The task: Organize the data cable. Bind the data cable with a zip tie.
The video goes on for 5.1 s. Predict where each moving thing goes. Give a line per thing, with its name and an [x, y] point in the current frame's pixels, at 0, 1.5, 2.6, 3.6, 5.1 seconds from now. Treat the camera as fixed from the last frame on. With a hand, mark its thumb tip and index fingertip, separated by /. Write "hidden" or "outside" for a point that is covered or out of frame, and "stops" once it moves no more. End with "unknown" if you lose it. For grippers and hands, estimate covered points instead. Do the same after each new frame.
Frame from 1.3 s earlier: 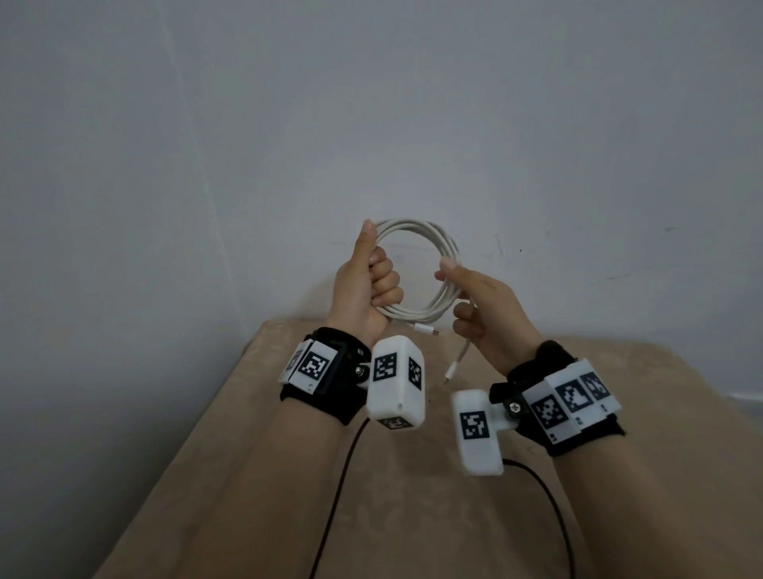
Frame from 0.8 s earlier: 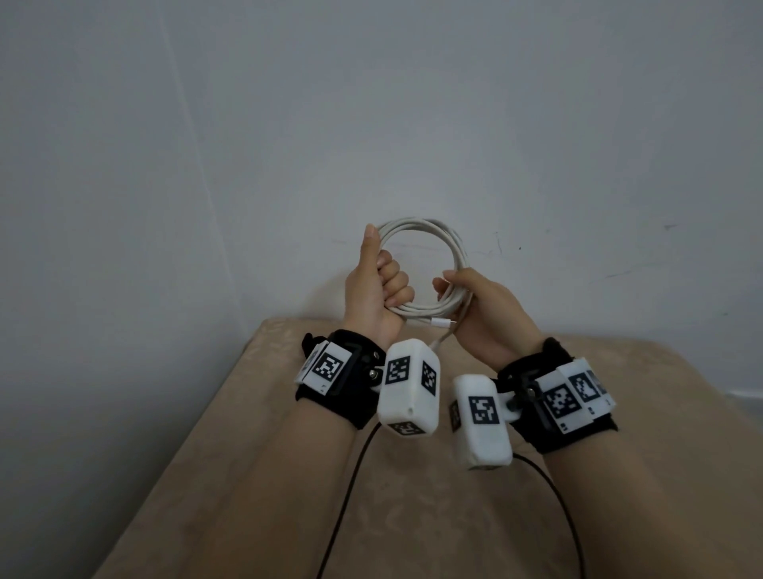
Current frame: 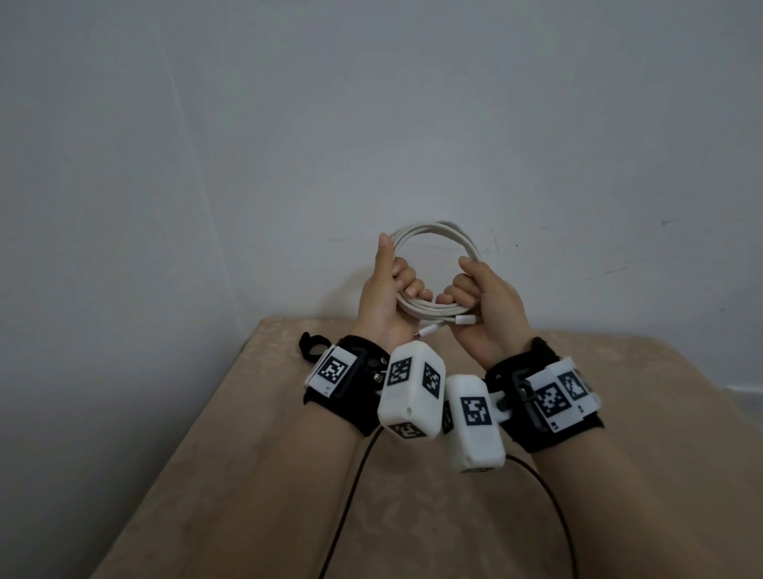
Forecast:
coiled white data cable: [435, 270] [456, 285] [310, 257] [409, 267] [401, 249]
black velcro cable tie: [314, 346] [314, 346] [324, 314] [426, 285] [444, 250]
left hand: [384, 233]/[395, 273] [468, 311]/[457, 326] [307, 240]/[311, 269] [410, 259]/[408, 283] [398, 233]/[405, 260]
right hand: [458, 261]/[480, 280] [481, 260]/[484, 276] [329, 321]/[322, 325] [420, 257]/[420, 290] [425, 255]/[419, 249]

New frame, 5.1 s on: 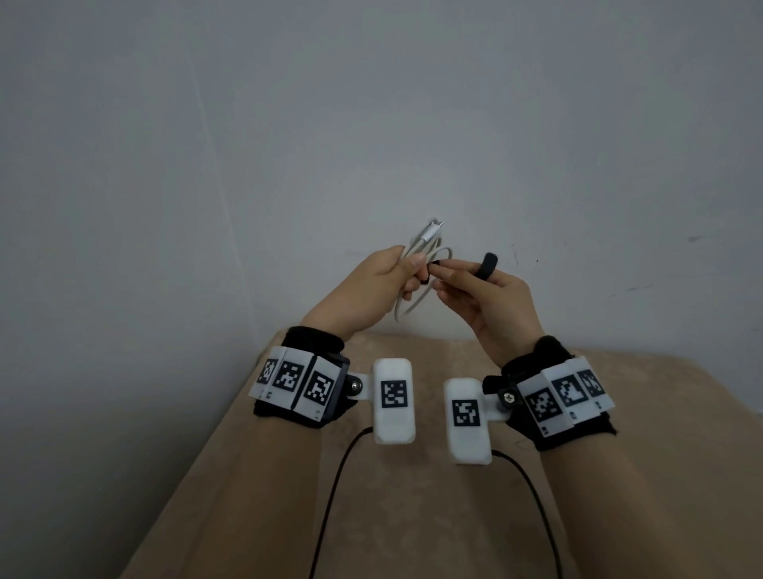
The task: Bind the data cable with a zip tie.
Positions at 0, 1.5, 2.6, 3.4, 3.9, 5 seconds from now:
coiled white data cable: [422, 265] [435, 278] [410, 279] [411, 293] [458, 307] [468, 312]
black velcro cable tie: [467, 267] [461, 261] [434, 271] [428, 265] [463, 267] [475, 260]
left hand: [419, 249]/[426, 275] [439, 265]/[448, 293] [408, 253]/[410, 276] [413, 267]/[407, 290] [451, 282]/[445, 308] [476, 289]/[477, 303]
right hand: [445, 270]/[439, 264] [443, 270]/[441, 272] [431, 272]/[422, 270] [433, 266]/[427, 256] [465, 250]/[456, 244] [474, 241]/[465, 237]

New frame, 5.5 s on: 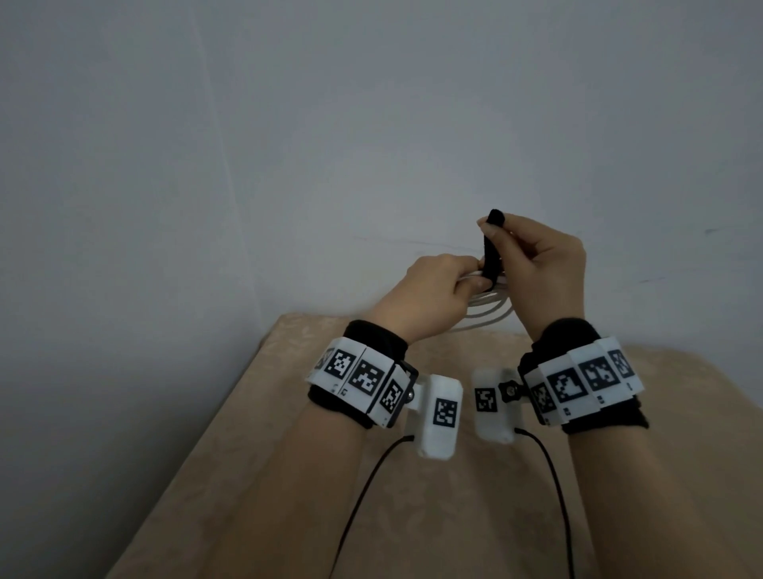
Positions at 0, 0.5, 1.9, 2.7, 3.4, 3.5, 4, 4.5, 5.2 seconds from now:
coiled white data cable: [479, 298] [484, 299] [489, 302] [492, 300] [435, 283] [432, 280] [434, 285] [437, 288] [444, 298]
black velcro cable tie: [491, 247] [493, 249] [502, 259] [498, 261] [434, 253] [427, 250] [428, 251] [427, 258] [449, 261]
left hand: [482, 278]/[480, 296] [483, 278]/[473, 292] [488, 281]/[486, 295] [489, 274]/[488, 250] [422, 242]/[423, 243] [412, 238]/[417, 242] [418, 243]/[423, 245] [416, 245]/[421, 248] [442, 254]/[447, 256]
right hand: [489, 224]/[483, 217] [491, 225]/[486, 226] [495, 246]/[486, 250] [486, 254]/[479, 255] [473, 241]/[478, 240] [448, 285]/[451, 260] [443, 270]/[439, 259] [438, 285]/[434, 278] [456, 257]/[451, 254]

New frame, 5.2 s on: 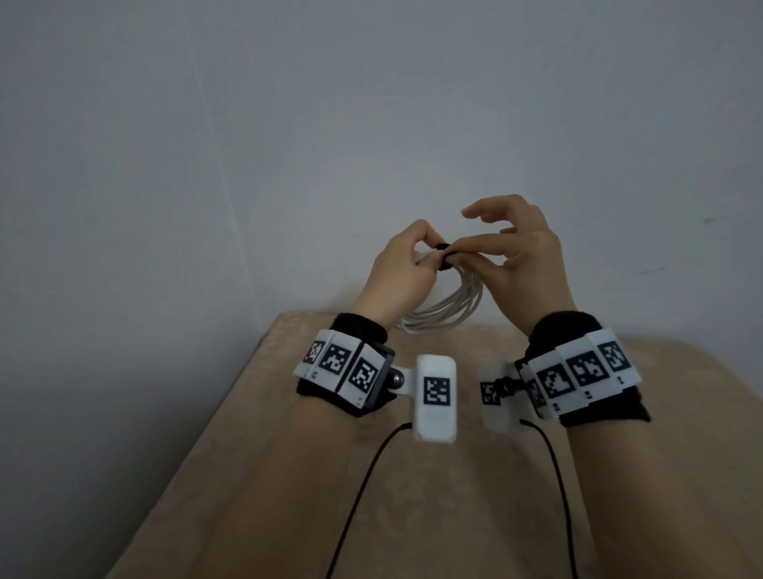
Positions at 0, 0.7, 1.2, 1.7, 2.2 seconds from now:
coiled white data cable: [441, 293] [451, 286] [462, 282] [453, 281] [441, 309]
black velcro cable tie: [445, 255] [457, 254] [470, 260] [457, 241] [425, 266]
left hand: [438, 248]/[443, 251] [450, 249]/[454, 253] [463, 250]/[461, 251] [448, 233]/[455, 229] [423, 264]/[425, 262]
right hand: [452, 252]/[447, 249] [457, 248]/[463, 242] [467, 236]/[452, 253] [475, 225]/[452, 247] [454, 277]/[453, 290]

